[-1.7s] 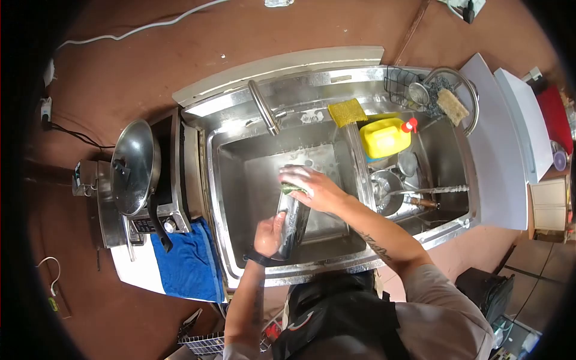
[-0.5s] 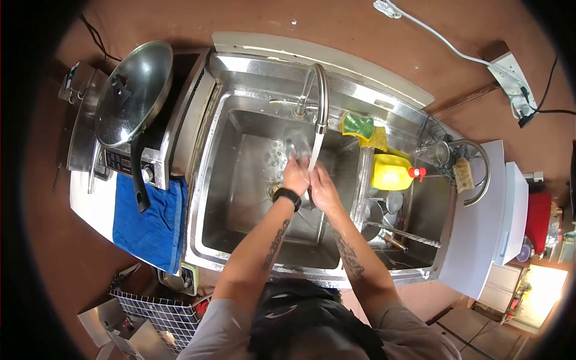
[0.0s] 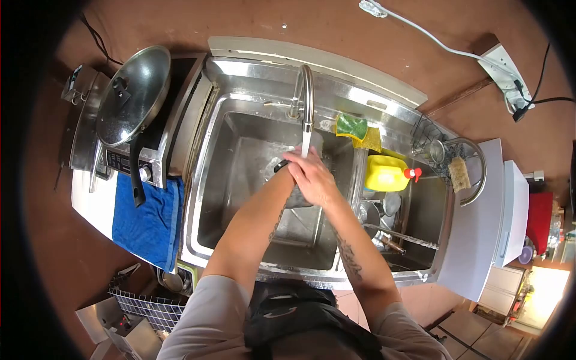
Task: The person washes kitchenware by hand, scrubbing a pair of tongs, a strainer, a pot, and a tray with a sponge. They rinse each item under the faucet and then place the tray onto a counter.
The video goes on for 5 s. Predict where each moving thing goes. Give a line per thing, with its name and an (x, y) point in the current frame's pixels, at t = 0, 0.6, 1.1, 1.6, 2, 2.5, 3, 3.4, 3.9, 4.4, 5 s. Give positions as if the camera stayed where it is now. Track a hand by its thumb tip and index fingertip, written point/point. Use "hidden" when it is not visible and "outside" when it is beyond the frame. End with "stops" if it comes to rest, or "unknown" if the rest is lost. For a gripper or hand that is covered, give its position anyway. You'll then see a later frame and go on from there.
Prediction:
rectangular steel tray: (300, 193) (312, 157) (301, 193) (286, 193) (297, 203) (293, 185) (313, 182) (276, 180) (314, 189) (324, 192) (323, 186)
left hand: (312, 153)/(311, 159) (314, 153)/(312, 161) (302, 155)/(304, 157) (254, 176)/(262, 178) (264, 184)/(273, 195) (311, 195)/(305, 196) (270, 195)/(258, 176) (244, 200)/(232, 180) (281, 196)/(279, 197) (289, 195)/(283, 193) (285, 180)/(284, 181)
right hand: (290, 167)/(288, 155) (259, 181)/(251, 172) (266, 158)/(267, 157) (302, 171)/(315, 158) (329, 187)/(323, 186) (345, 187)/(325, 194) (334, 211)/(341, 193) (305, 195)/(305, 196) (341, 202)/(354, 187) (355, 208)/(366, 191) (341, 209)/(357, 197)

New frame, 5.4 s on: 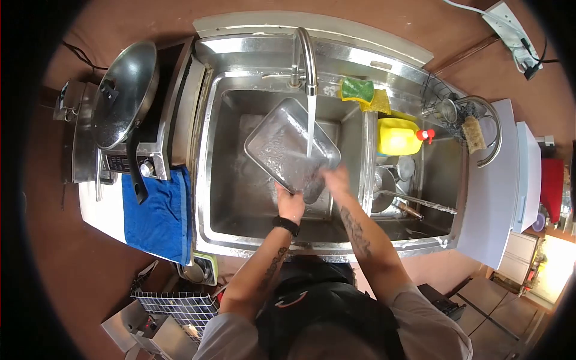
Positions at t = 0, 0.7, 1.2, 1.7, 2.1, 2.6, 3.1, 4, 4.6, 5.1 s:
rectangular steel tray: (292, 149) (276, 132) (260, 143) (267, 144) (276, 131) (277, 157) (317, 155) (303, 161) (297, 172) (329, 178)
left hand: (300, 190)/(289, 175) (291, 179)/(281, 169) (285, 177)/(279, 172) (280, 193)/(268, 178) (293, 181)/(287, 171) (269, 204)/(269, 192) (273, 154)/(272, 144) (270, 152)/(283, 157) (245, 158)/(264, 157) (280, 151)/(287, 148)
right hand: (324, 172)/(330, 163) (290, 174)/(293, 177) (296, 174)/(298, 177) (295, 175)/(299, 171) (294, 176)/(294, 181) (321, 151)/(322, 146) (348, 189)/(351, 178) (329, 193)/(339, 159) (338, 193)/(344, 169) (366, 192)/(369, 182)

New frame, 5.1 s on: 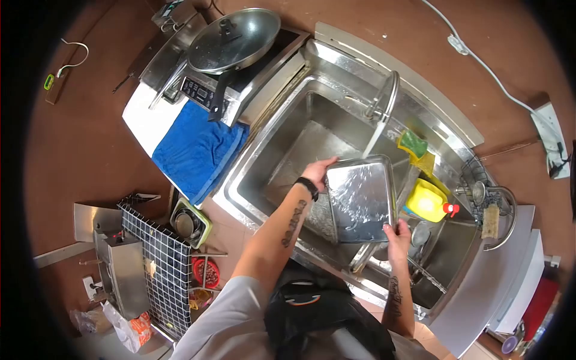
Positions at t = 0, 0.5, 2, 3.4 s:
rectangular steel tray: (360, 200) (382, 199) (149, 315) hidden
left hand: (333, 159)/(338, 160) (356, 160)/(357, 163) (153, 332)/(155, 327) (203, 283)/(204, 283)
right hand: (384, 226)/(390, 219) (399, 239)/(417, 225) (162, 316)/(159, 306) (385, 127)/(382, 128)

